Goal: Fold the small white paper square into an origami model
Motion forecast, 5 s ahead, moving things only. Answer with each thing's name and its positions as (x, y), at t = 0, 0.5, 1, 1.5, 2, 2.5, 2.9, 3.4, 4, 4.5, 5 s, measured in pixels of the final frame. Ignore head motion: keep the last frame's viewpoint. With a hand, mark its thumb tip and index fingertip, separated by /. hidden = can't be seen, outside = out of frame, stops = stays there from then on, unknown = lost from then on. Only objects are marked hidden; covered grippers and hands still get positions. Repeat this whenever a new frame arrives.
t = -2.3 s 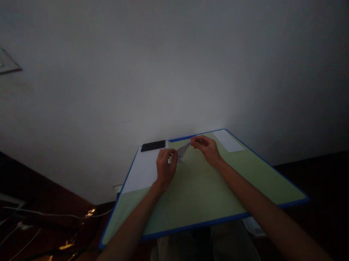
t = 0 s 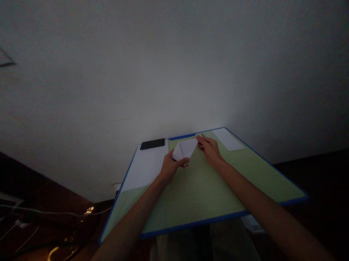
small folded white paper square: (185, 149) (184, 150) (184, 150) (185, 150) (185, 150) (189, 153) (183, 151) (180, 150) (178, 153) (180, 156) (181, 156)
left hand: (190, 159)/(183, 154) (188, 159)/(182, 155) (189, 158)/(183, 155) (184, 152)/(183, 151) (181, 151)/(179, 151) (184, 157)/(182, 155) (182, 154)/(177, 154) (184, 153)/(180, 152) (180, 153)/(179, 151) (180, 153)/(178, 149) (181, 152)/(179, 152)
right hand: (196, 136)/(196, 141) (202, 134)/(202, 137) (197, 139)/(198, 140) (199, 135)/(198, 139) (196, 141)/(193, 141) (195, 138)/(195, 140) (190, 152)/(186, 144) (186, 149)/(186, 147) (183, 153)/(183, 150) stops

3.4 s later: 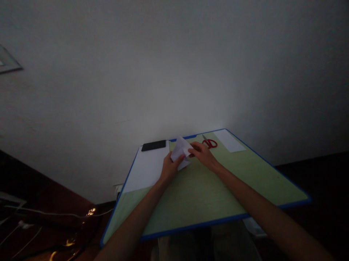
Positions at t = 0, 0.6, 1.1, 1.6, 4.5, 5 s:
right hand: (187, 150)/(187, 148) (184, 154)/(184, 152) (186, 154)/(183, 151) (184, 155)/(183, 153) (183, 154)/(178, 145) (184, 154)/(179, 146)

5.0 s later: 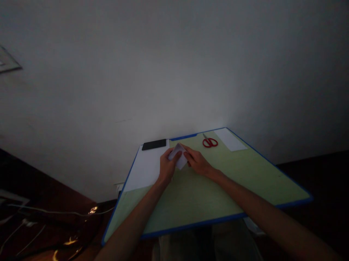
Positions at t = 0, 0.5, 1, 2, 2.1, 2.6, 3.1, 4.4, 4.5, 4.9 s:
left hand: (181, 151)/(180, 149) (175, 150)/(176, 143) (175, 149)/(179, 146) (181, 151)/(181, 150) (181, 152)/(181, 150) (181, 150)/(181, 150) (183, 151)/(182, 154) (182, 152)/(181, 148) (181, 152)/(181, 149) (183, 152)/(180, 152)
right hand: (184, 153)/(179, 145) (185, 152)/(178, 144) (186, 149)/(182, 142) (187, 152)/(182, 144) (186, 152)/(181, 144) (186, 148)/(183, 147) (184, 153)/(185, 148) (185, 148)/(187, 146) (185, 149)/(187, 147) (185, 151)/(186, 149)

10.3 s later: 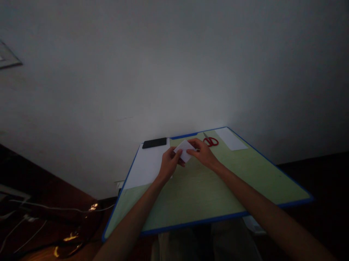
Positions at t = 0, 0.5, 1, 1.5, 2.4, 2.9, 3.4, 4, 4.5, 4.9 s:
small folded white paper square: (185, 151) (185, 152) (185, 149) (186, 148) (179, 148) (179, 147) (182, 150) (190, 153) (191, 155) (191, 156)
left hand: (184, 149)/(182, 151) (184, 150)/(182, 151) (184, 150)/(178, 141) (181, 148)/(177, 147) (181, 148)/(180, 148) (182, 148)/(180, 153) (176, 145)/(174, 147) (193, 158)/(191, 162) (196, 160)/(193, 165) (197, 161)/(194, 165)
right hand: (188, 151)/(187, 144) (188, 150)/(188, 146) (189, 147)/(186, 142) (185, 150)/(185, 149) (187, 147)/(185, 151) (187, 147)/(186, 148) (189, 145)/(190, 147) (190, 143)/(188, 143) (190, 143)/(195, 151) (190, 144)/(193, 151)

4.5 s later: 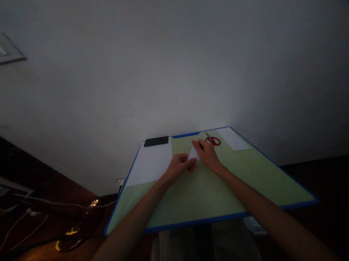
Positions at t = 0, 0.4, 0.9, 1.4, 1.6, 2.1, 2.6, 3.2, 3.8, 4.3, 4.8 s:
small folded white paper square: (194, 154) (193, 155) (192, 161) (188, 154) (190, 155) (192, 153) (193, 153) (190, 162) (192, 155) (188, 151) (185, 156)
left hand: (198, 159)/(195, 164) (199, 160)/(196, 164) (196, 156)/(192, 162) (191, 152)/(187, 149) (186, 148)/(186, 152) (189, 150)/(189, 154) (190, 150)/(190, 156) (188, 154)/(189, 159) (189, 151)/(188, 154) (186, 149)/(186, 149) (186, 149)/(184, 151)
right hand: (192, 141)/(197, 150) (192, 143)/(195, 150) (189, 146)/(193, 152) (189, 144)/(193, 152) (188, 146)/(192, 152) (193, 141)/(196, 152) (192, 142)/(195, 152) (187, 150)/(192, 159) (190, 145)/(192, 153) (188, 148)/(186, 149) (186, 150)/(185, 149)

